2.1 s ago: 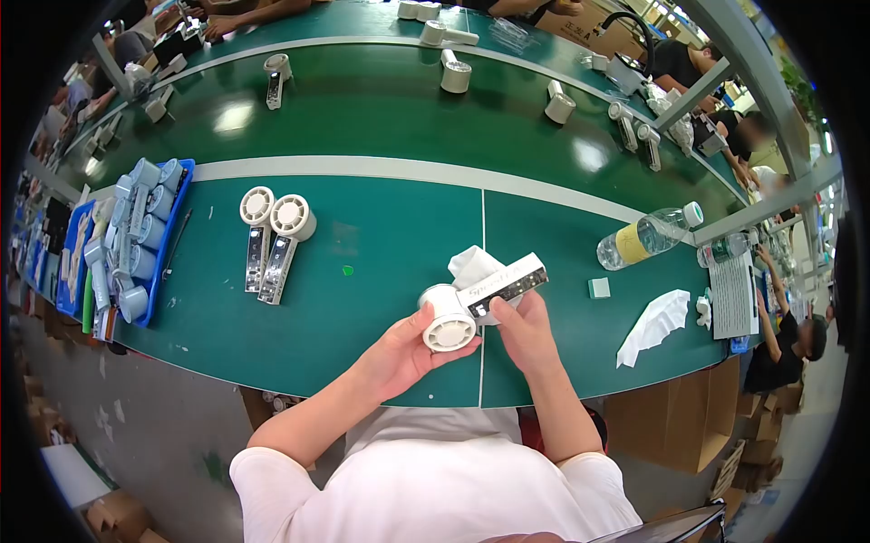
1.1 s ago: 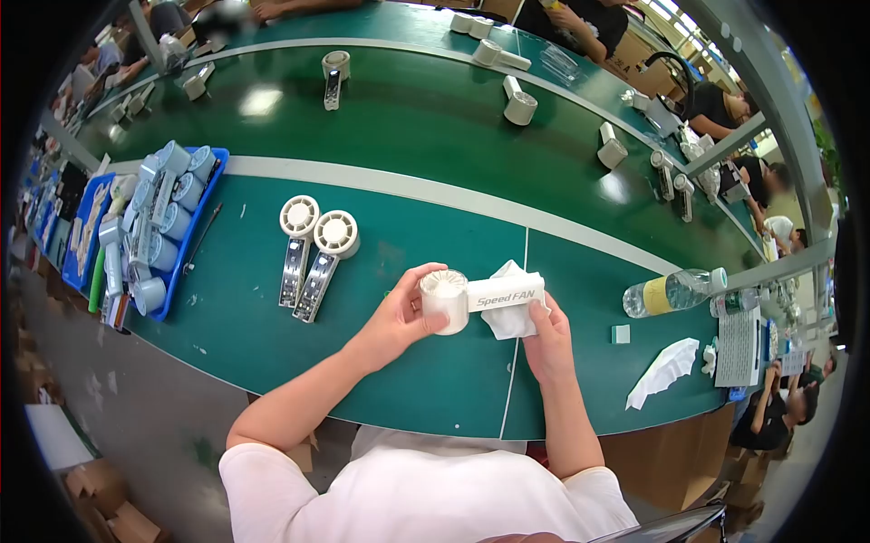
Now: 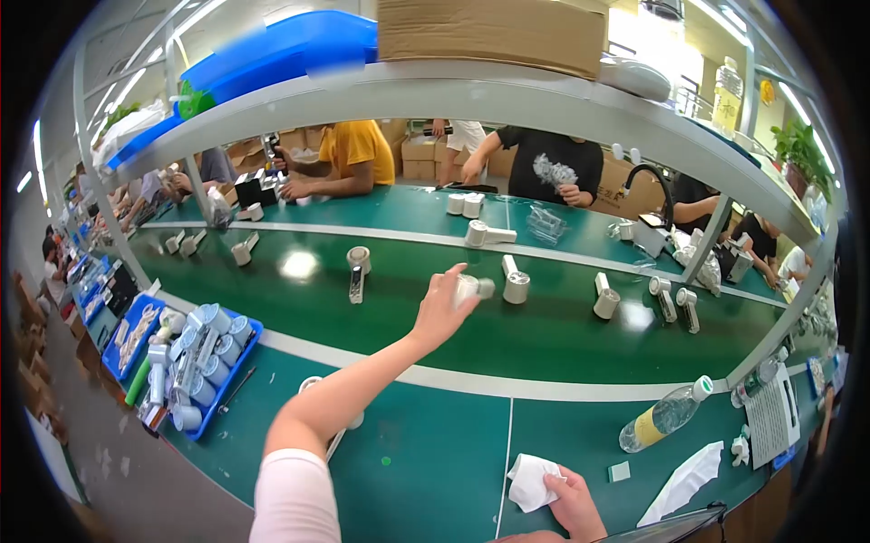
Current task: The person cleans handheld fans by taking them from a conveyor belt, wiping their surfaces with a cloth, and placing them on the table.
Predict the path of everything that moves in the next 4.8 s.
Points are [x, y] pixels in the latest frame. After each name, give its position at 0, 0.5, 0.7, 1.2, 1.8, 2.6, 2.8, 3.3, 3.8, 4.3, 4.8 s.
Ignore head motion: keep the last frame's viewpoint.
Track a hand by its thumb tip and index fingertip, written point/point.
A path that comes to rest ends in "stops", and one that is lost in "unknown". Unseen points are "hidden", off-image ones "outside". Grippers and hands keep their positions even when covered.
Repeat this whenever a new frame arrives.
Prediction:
white handheld fan: [472, 289] [500, 287] stops
white handheld fan: [357, 271] [357, 271] [366, 269] [424, 277] [529, 476] [546, 488] [538, 498] [516, 500] [515, 498] [527, 529] [534, 541]
crumpled white cloth: [531, 482] [532, 484] [531, 483] [530, 481] [560, 475] [560, 474] [579, 483] [537, 494] [540, 496] [567, 502] [590, 501]
left hand: [477, 304]/[466, 269] [415, 280]/[403, 256] [373, 289]/[352, 282] [415, 288]/[416, 293] [513, 486]/[515, 463] [537, 500]/[542, 459] [554, 499]/[553, 449] [501, 491]/[493, 476] [496, 488]/[495, 478] outside/[502, 511] outside
right hand: [547, 477]/[535, 466] [547, 477]/[536, 468] [545, 476]/[534, 467] [545, 474]/[533, 463] [550, 500]/[551, 480] [550, 492]/[555, 471] [585, 488]/[583, 475] [521, 521]/[524, 493] [528, 528]/[532, 495] [565, 532]/[565, 502] [592, 521]/[592, 497]

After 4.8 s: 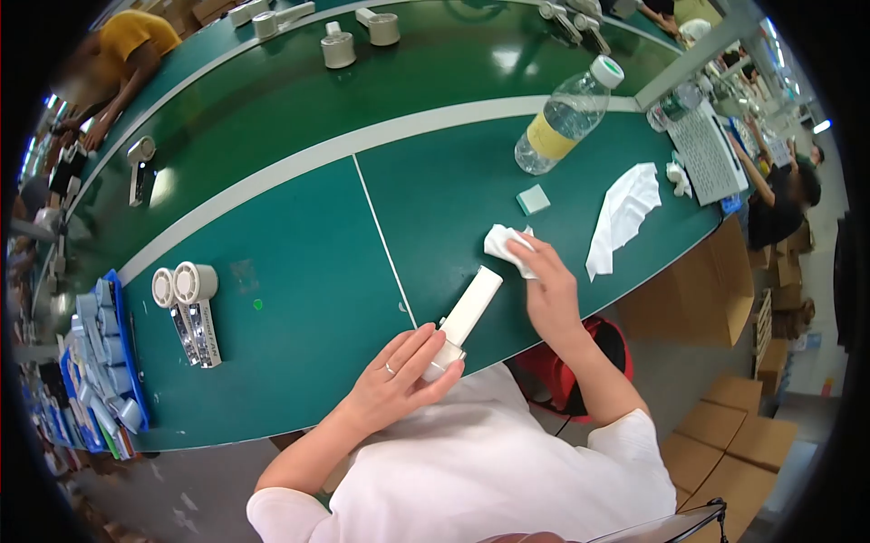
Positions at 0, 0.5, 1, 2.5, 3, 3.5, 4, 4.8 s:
white handheld fan: [459, 326] [390, 301] [354, 312] [356, 313] [354, 314] [355, 314] [358, 315] [352, 320]
crumpled white cloth: [510, 248] [422, 245] [377, 255] [611, 56] [598, 104] [646, 105] [631, 72] [355, 272]
clear plastic bottle with yellow label: [564, 119] [564, 119] [564, 119] [563, 123] [572, 137] [575, 134] [566, 133] [566, 133]
left hand: [429, 363]/[459, 365] [366, 342]/[382, 354] [338, 350]/[352, 365] [349, 359]/[356, 354] [347, 357]/[361, 356] [345, 357]/[363, 356] [343, 354]/[364, 354] [342, 354]/[348, 347]
right hand: [525, 275]/[510, 243] [441, 253]/[411, 220] [391, 260]/[365, 232] [583, 79]/[604, 46] [608, 101]/[590, 92] [644, 107]/[648, 91] [609, 87]/[628, 60] [386, 302]/[342, 287]

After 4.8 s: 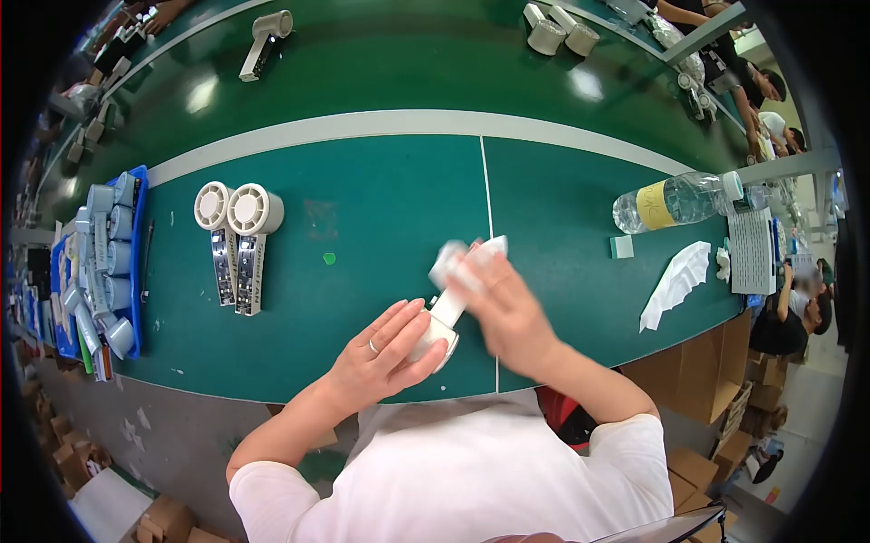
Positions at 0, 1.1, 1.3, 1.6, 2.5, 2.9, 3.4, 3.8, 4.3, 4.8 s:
white handheld fan: [446, 312] [458, 337] [452, 335] [414, 284] [427, 47] [399, 7] [410, 1] [481, 13] stops
white handheld fan: [265, 41] [265, 41] [265, 41] [265, 41] [265, 41] [265, 41] [265, 41] [265, 41] [346, 16] [455, 90]
crumpled white cloth: [465, 265] [472, 356] [490, 325] [579, 320] [585, 307] [578, 311] [578, 310] [578, 311] [581, 308] [586, 305]
left hand: [422, 344]/[443, 343] [457, 389]/[411, 348] [455, 387]/[407, 358] [353, 348]/[374, 294] [430, 39]/[405, 37] [365, 12]/[333, 0] [404, 22]/[385, 5] [418, 10]/outside [365, 27]/[343, 28] [460, 111]/[460, 103]
right hand: [483, 303]/[453, 277] [466, 357]/[445, 322] [493, 322]/[470, 305] [597, 328]/[588, 294] [600, 320]/[595, 291] [589, 319]/[587, 296] [593, 319]/[590, 296] [592, 318]/[588, 295] [594, 319]/[591, 294] [596, 319]/[598, 287]

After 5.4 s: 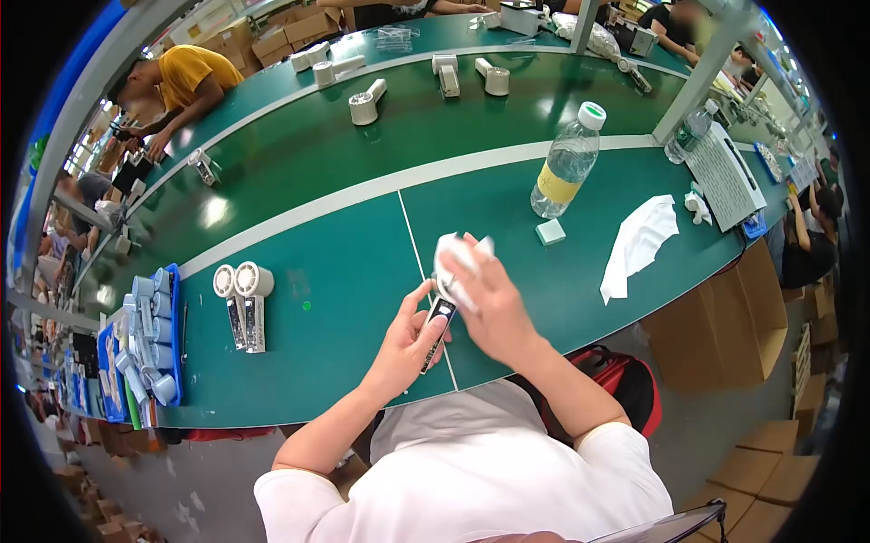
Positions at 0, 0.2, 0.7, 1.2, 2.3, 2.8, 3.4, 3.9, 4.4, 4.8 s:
white handheld fan: [446, 296] [438, 303] [444, 290] [443, 318] [476, 349] [472, 347] [385, 306] [386, 311] [383, 310] [379, 293]
crumpled white cloth: [462, 265] [480, 280] [490, 292] [454, 316] [539, 286] [561, 278] [447, 283] [447, 253] [414, 282] [415, 341]
left hand: [442, 319]/[433, 285] [431, 319]/[434, 289] [405, 316]/[392, 265] [414, 321]/[410, 300] [448, 384]/[457, 357] [447, 379]/[448, 351] [337, 324]/[359, 303] [357, 325]/[353, 303] [355, 316]/[358, 303] [338, 310]/[355, 296]
right hand: [460, 295]/[444, 261] [484, 262]/[461, 262] [478, 319]/[474, 281] [476, 346]/[448, 313] [551, 307]/[540, 279] [568, 299]/[560, 268] [448, 293]/[435, 265] [444, 274]/[446, 252] [424, 311]/[407, 284] [420, 350]/[412, 339]

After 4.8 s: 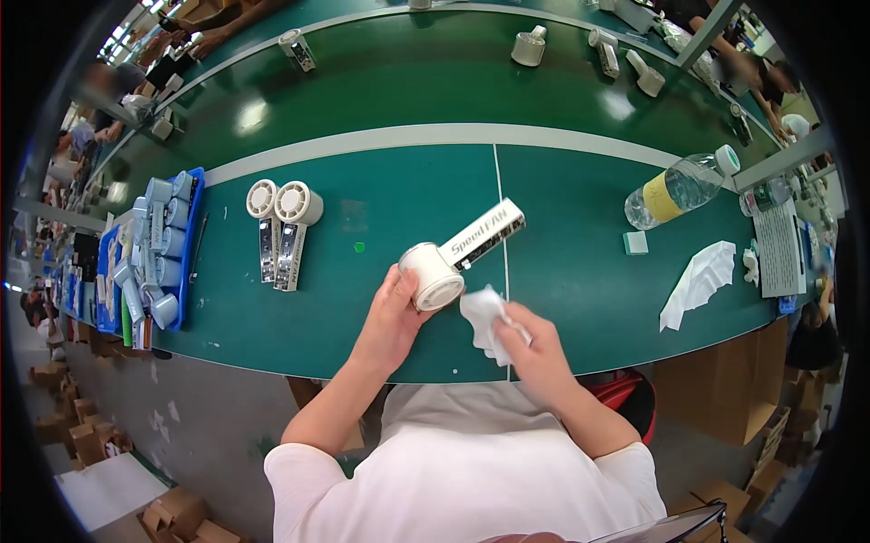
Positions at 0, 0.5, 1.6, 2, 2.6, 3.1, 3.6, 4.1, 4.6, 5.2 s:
white handheld fan: [457, 257] [482, 264] [440, 226] [455, 182] [476, 45] [504, 44] stops
white handheld fan: [296, 50] [296, 50] [296, 50] [296, 50] [296, 50] [296, 50] [350, 16] outside [575, 340] [561, 389]
crumpled white cloth: [488, 322] [514, 290] [590, 273] [573, 307] [571, 309] [567, 315] [566, 317] [570, 306] [586, 308] [564, 295]
left hand: [414, 270]/[428, 253] [413, 263]/[455, 262] [377, 228]/[422, 228] [398, 176]/[433, 187] [480, 63]/[455, 37] [357, 42]/[334, 41] [339, 51]/[322, 56] [377, 50]/[389, 59] [521, 287]/[509, 226] [526, 328]/[525, 292]
right hand: [492, 334]/[483, 318] [515, 278]/[502, 261] [598, 277]/[594, 249] [580, 313]/[576, 299] [580, 319]/[575, 299] [571, 323]/[571, 307] [562, 340]/[565, 319] [580, 310]/[575, 299] [597, 305]/[589, 290] [558, 315]/[558, 294]

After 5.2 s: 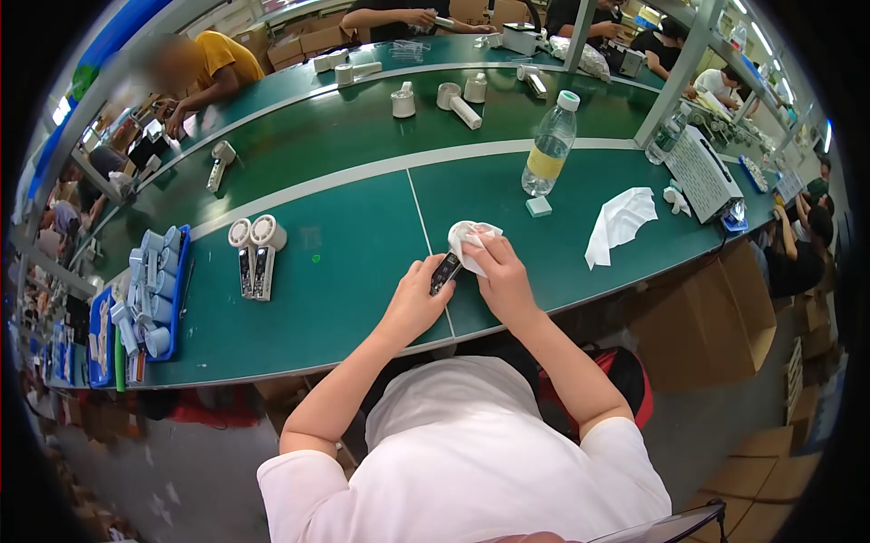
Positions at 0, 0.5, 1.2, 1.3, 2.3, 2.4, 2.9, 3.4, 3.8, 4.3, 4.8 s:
white handheld fan: [454, 261] [458, 255] [441, 239] [442, 241] [470, 276] [470, 278] [474, 279] [455, 258] [402, 227] [347, 219] [359, 212]
crumpled white cloth: [473, 244] [515, 249] [510, 245] [507, 231] [523, 246] [476, 278] [509, 254] [483, 257] [457, 250] [379, 274] [488, 253]
left hand: [452, 282]/[444, 255] [484, 248]/[472, 211] [426, 241]/[411, 233] [428, 243]/[412, 232] [442, 311]/[467, 297] [444, 312]/[468, 302] [448, 315]/[467, 305] [435, 297]/[439, 256] [377, 252]/[371, 232] [327, 240]/[319, 230] [315, 224]/[347, 221]
right hand: [476, 265]/[466, 242] [523, 232]/[513, 233] [513, 266]/[504, 241] [508, 252]/[500, 217] [527, 269]/[523, 244] [480, 304]/[469, 290] [507, 280]/[502, 264] [482, 282]/[471, 263] [463, 248]/[453, 227] [392, 276]/[375, 262] [495, 248]/[488, 237]

